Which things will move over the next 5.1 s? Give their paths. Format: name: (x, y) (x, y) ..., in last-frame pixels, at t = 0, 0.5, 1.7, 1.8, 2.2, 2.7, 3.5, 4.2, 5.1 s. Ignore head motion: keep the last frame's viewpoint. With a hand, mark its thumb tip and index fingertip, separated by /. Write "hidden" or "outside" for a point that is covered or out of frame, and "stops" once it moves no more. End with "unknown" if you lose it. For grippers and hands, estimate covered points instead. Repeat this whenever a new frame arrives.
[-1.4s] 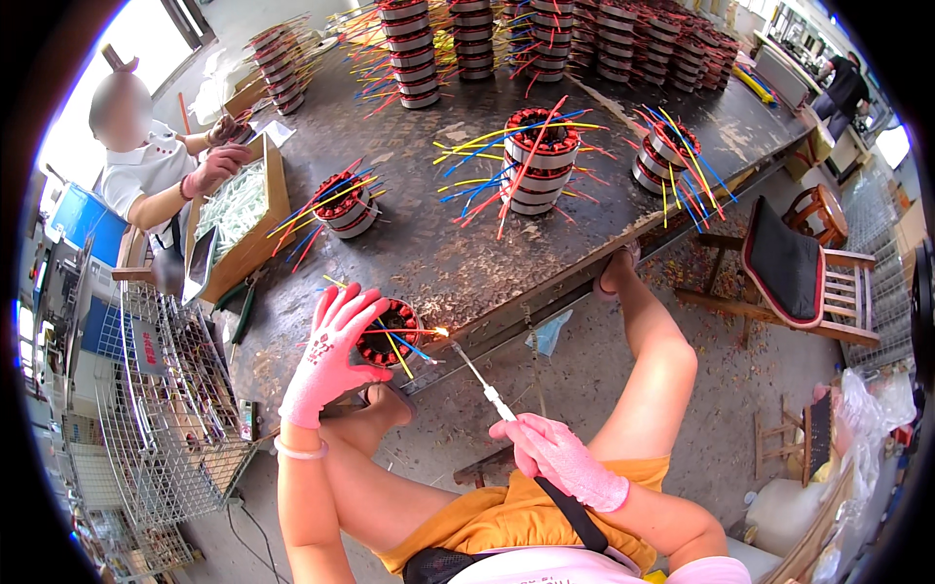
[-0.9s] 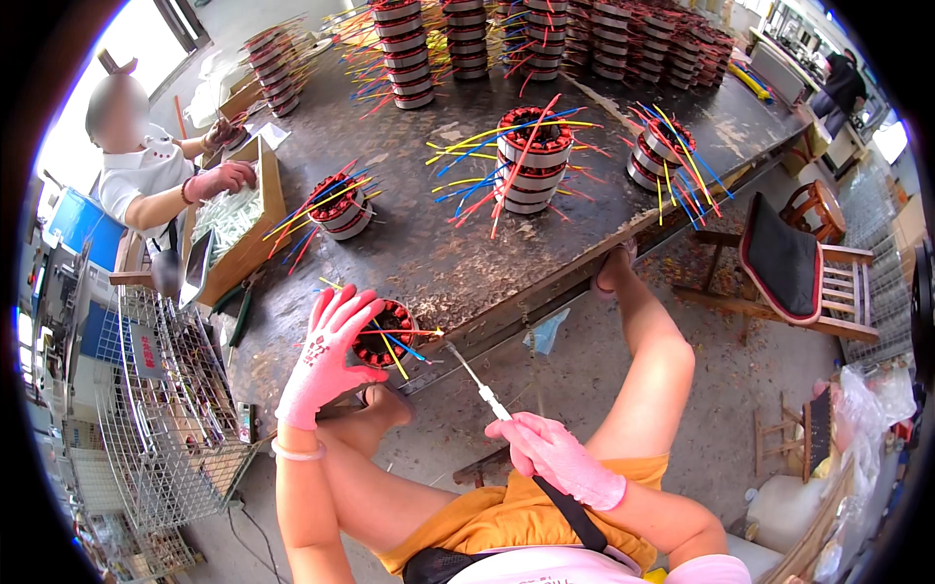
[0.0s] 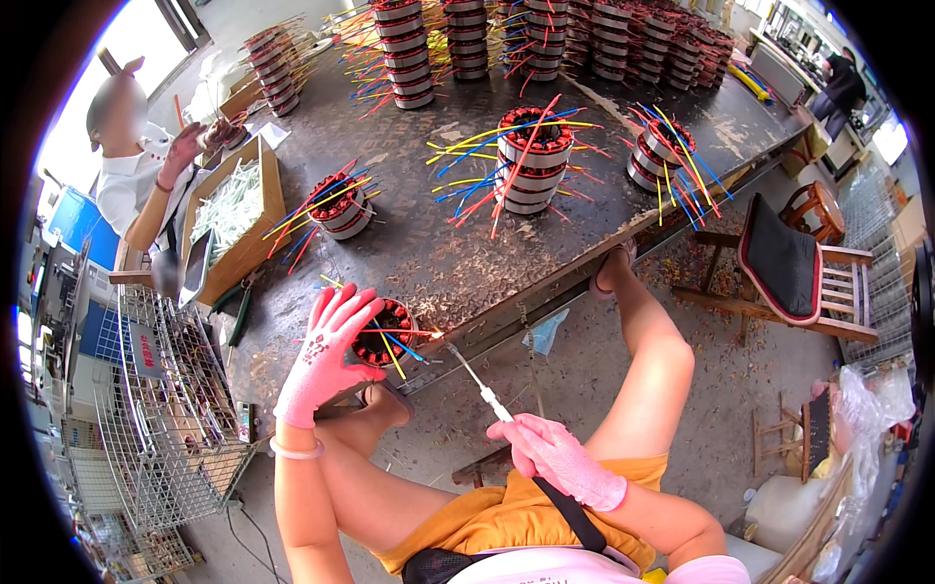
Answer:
red-wound stator with colored wires: (380, 334) (381, 333) hidden hidden (379, 336) (379, 337) (291, 206) (327, 184) (322, 187)
slim gas torch: (489, 397) hidden (490, 399) (489, 399) (487, 398) (489, 398) (589, 357) (611, 339) (607, 351)

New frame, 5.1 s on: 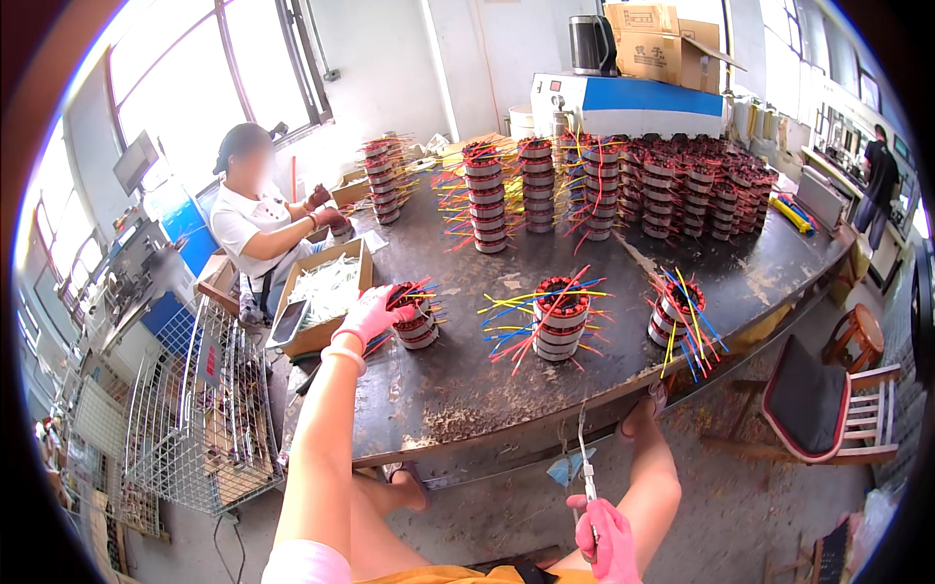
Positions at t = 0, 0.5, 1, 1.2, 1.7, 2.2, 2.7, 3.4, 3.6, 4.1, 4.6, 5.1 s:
red-wound stator with colored wires: (562, 299) (562, 299) (562, 299) (557, 301) (453, 384) (419, 423) stops
slim gas torch: (589, 473) (591, 474) (619, 470) (619, 468) (579, 475) (501, 500) (492, 501) stops
left hand: (412, 316)/(397, 289) (412, 319)/(396, 288) (538, 315)/(520, 265) (579, 325)/(556, 266) (467, 416)/(454, 342) (428, 452)/(418, 394) (419, 449)/(416, 389) stops
right hand: (598, 501)/(572, 505) (598, 503)/(574, 506) (621, 498)/(599, 498) (621, 499)/(601, 495) (583, 507)/(564, 502) (508, 525)/(498, 528) (499, 526)/(490, 530) (496, 526)/(485, 529) stops

